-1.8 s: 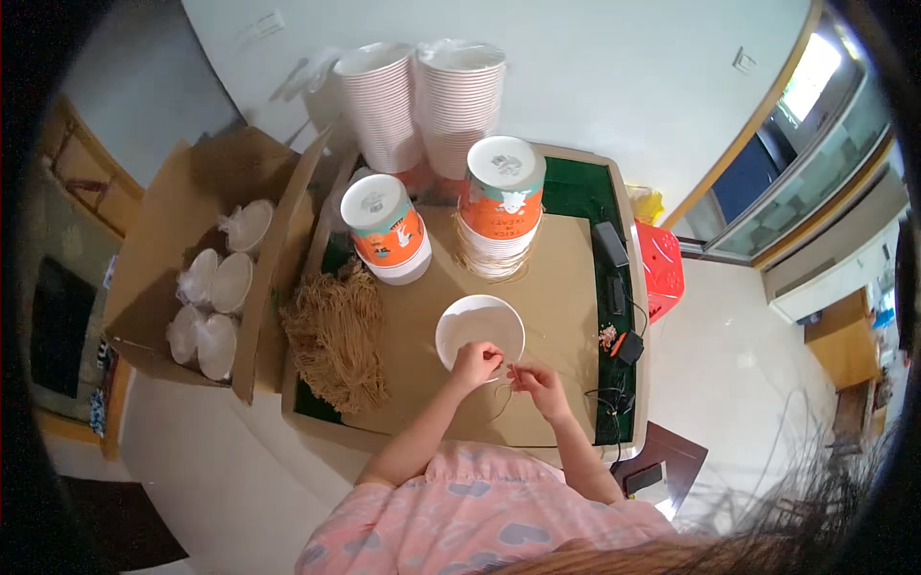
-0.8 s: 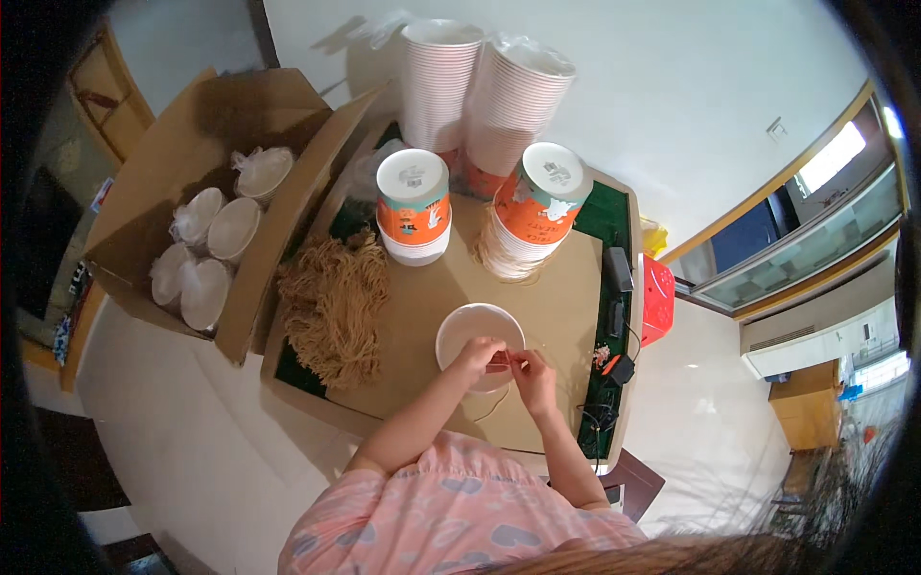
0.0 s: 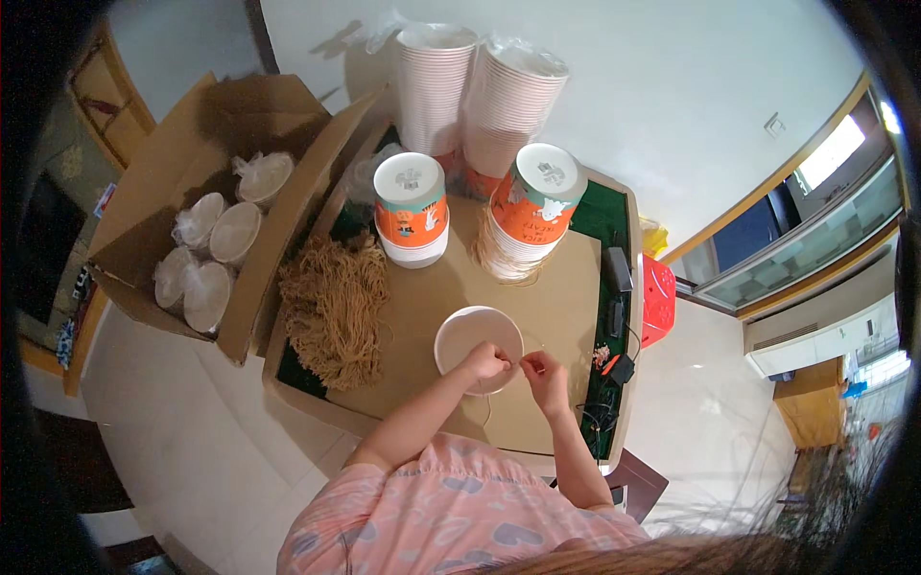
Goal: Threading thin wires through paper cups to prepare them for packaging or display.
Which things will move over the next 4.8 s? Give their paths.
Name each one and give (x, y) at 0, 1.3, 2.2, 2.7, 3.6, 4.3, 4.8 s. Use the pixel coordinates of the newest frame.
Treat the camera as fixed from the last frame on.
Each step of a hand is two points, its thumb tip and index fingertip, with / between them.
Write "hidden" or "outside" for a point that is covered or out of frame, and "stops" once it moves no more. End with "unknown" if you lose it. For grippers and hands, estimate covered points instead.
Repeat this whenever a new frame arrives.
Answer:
orange and teal paper cup: (478, 348) (479, 348) (480, 349) (475, 354) (483, 355) (473, 392) (470, 393)
left hand: (510, 363)/(509, 362) (512, 365)/(514, 368) (518, 368)/(517, 369) (512, 368)/(513, 371) (514, 379)/(518, 380) (510, 387)/(513, 382) (506, 380)/(505, 377)
right hand: (527, 363)/(528, 361) (528, 373)/(528, 375) (525, 369)/(527, 369) (523, 374)/(522, 376) (526, 376)/(527, 378) (521, 376)/(517, 379) (515, 383)/(513, 379)

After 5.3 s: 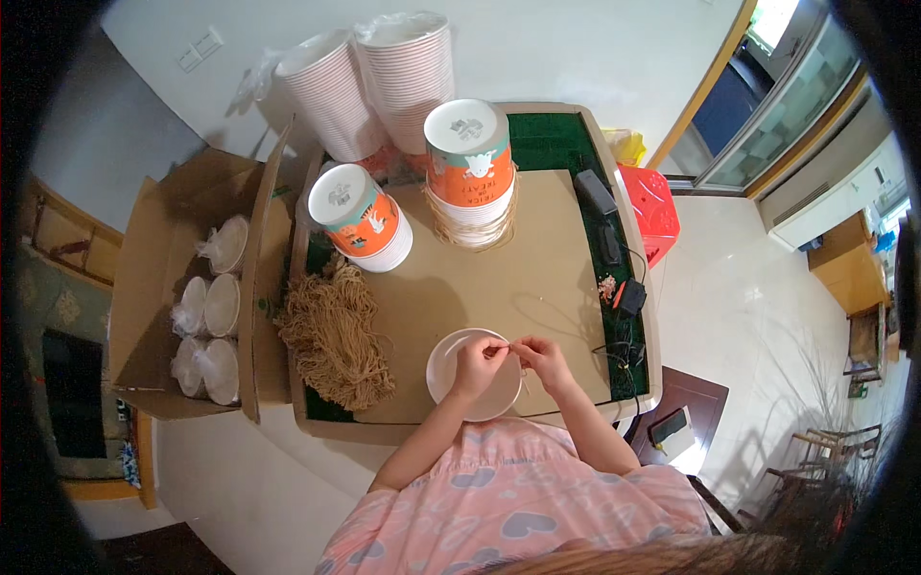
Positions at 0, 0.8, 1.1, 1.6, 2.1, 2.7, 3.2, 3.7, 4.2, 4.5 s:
orange and teal paper cup: (473, 374) (469, 367) (462, 351) (461, 351) (463, 351) (460, 350) (462, 352) (459, 353) stops
thin twine strand: (511, 345) (499, 343) (495, 340) (495, 340) (497, 340) (493, 342) (490, 342) (489, 339) (495, 341) (496, 348)
left hand: (506, 349)/(504, 346) (489, 343)/(489, 346) (487, 340)/(485, 340) (492, 344)/(492, 336) (490, 343)/(490, 337) (489, 345)/(489, 340) (482, 342)/(485, 344) (480, 339)/(477, 340) (486, 350)/(484, 353) (490, 359)/(490, 362)
right hand: (517, 346)/(513, 349) (507, 350)/(503, 345) (505, 345)/(505, 341) (502, 343)/(501, 342) (503, 343)/(504, 341) (500, 345)/(501, 344) (497, 346)/(497, 344) (496, 345)/(496, 343) (503, 341)/(503, 336) (500, 352)/(501, 348)

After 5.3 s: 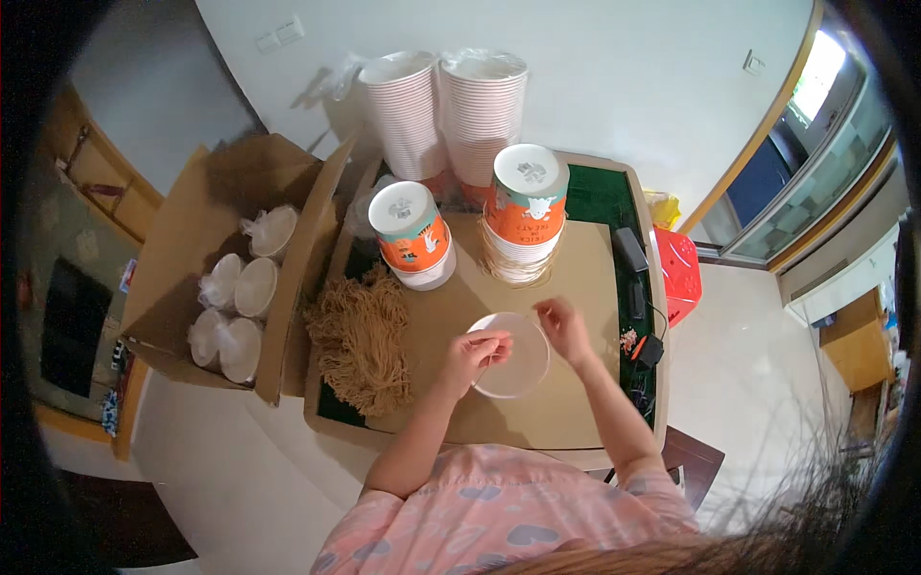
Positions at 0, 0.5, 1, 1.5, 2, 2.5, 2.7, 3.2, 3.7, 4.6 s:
orange and teal paper cup: (508, 355) (511, 360) (502, 359) (498, 353) (499, 345) stops
thin twine strand: (525, 319) (506, 342) (557, 374) (505, 368) (511, 367) (513, 373) (513, 375) (519, 379) (529, 371) (536, 360)
left hand: (496, 343)/(507, 334) (499, 338)/(512, 317) (494, 394)/(493, 386) (501, 368)/(501, 358) (503, 371)/(508, 356) (507, 375)/(515, 361) (508, 377)/(515, 362) (514, 373)/(517, 368) (515, 368)/(514, 367) (524, 371)/(520, 370)
right hand: (536, 324)/(534, 316) (512, 379)/(505, 371) (582, 359)/(580, 348) (521, 374)/(517, 375) (521, 365)/(517, 368) (524, 369)/(520, 371) (524, 371)/(520, 372) (524, 373)/(519, 375) (532, 376)/(534, 371) (543, 365)/(542, 352)

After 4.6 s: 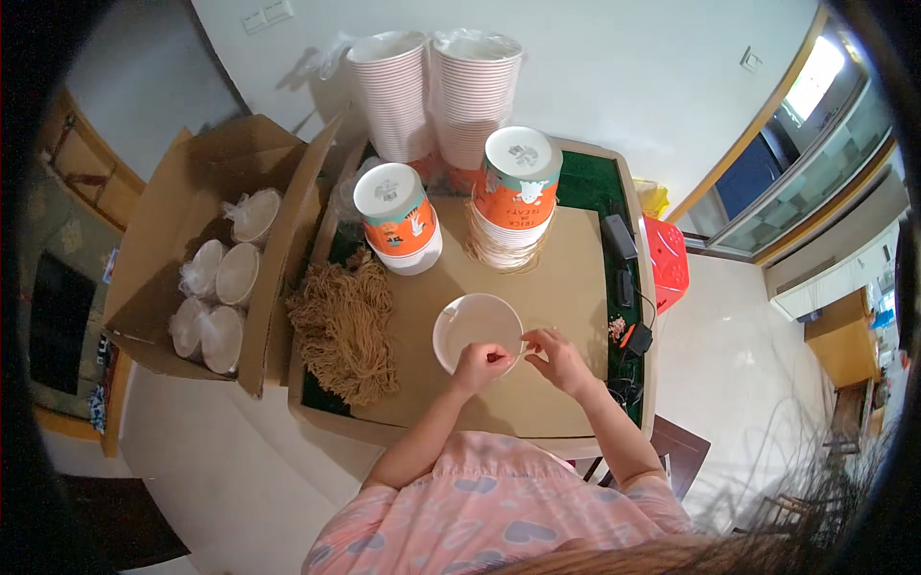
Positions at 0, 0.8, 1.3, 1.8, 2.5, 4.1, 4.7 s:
thin twine strand: (522, 349) (528, 344) (523, 348) (515, 344) (512, 355) (502, 358) (494, 355)
left hand: (510, 360)/(505, 359) (510, 360)/(508, 359) (511, 360)/(509, 358) (457, 334)/(457, 314) (502, 365)/(506, 362) (496, 356)/(498, 356) (489, 357)/(489, 356)
right hand: (529, 354)/(528, 341) (533, 350)/(538, 351) (535, 352)/(534, 348) (515, 351)/(515, 349) (517, 352)/(517, 350) (507, 359)/(508, 357) (501, 362)/(504, 350)

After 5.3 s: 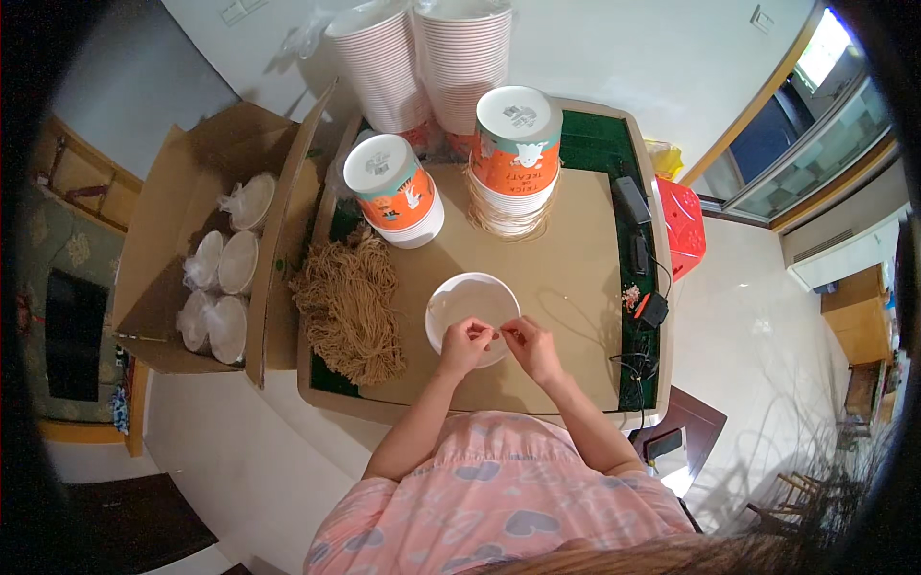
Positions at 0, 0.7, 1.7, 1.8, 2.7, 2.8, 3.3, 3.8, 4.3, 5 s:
orange and teal paper cup: (472, 316) (473, 317) (473, 311) (467, 312) (506, 340) (508, 348) (527, 344) (523, 85) (519, 132) (519, 132)
thin twine strand: (498, 332) (501, 332) (512, 329) (515, 330) (502, 305) (500, 306) (572, 311) (543, 255) (507, 193) (507, 193)
left hand: (490, 331)/(490, 333) (496, 331)/(497, 332) (503, 336)/(497, 336) (509, 337)/(504, 337) (459, 313)/(457, 312) (460, 313)/(459, 313) (473, 310)/(473, 322) (473, 124)/(469, 126) (522, 447)/(537, 441) (480, 407)/(485, 405)
right hand: (508, 335)/(509, 330) (509, 336)/(510, 331) (519, 331)/(522, 327) (523, 331)/(525, 328) (538, 304)/(538, 303) (537, 305)/(539, 304) (561, 320)/(555, 320) (582, 112)/(569, 105) (561, 320)/(561, 300) (601, 309)/(628, 294)

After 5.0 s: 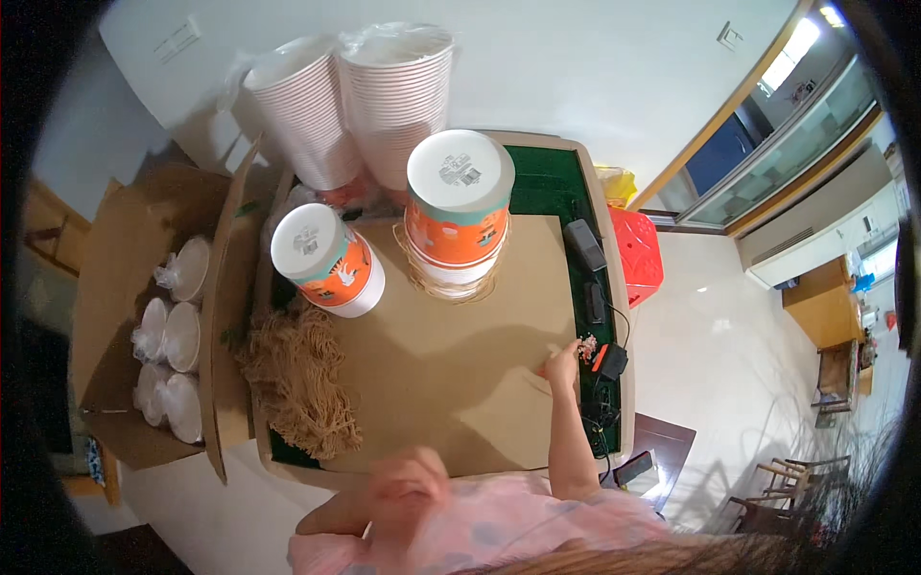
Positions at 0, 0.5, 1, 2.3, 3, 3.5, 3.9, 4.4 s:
orange and teal paper cup: (321, 253) (321, 253) (321, 253) (421, 373) (434, 380) stops
thin twine strand: hidden hidden hidden hidden (315, 388) (452, 467) (448, 466) (467, 440)
left hand: (434, 523)/(439, 518) (444, 506)/(457, 504) (318, 312)/(323, 310) (302, 367)/(301, 368) (323, 391)/(325, 390) (453, 473)/(454, 468) (449, 476)/(452, 469) (461, 442)/(462, 439)
right hand: (554, 357)/(581, 338) (545, 362)/(569, 345) (405, 300)/(401, 290) (476, 399)/(468, 397) (475, 441)/(466, 437) (455, 445)/(445, 437) (461, 471)/(455, 464) (475, 444)/(476, 443)

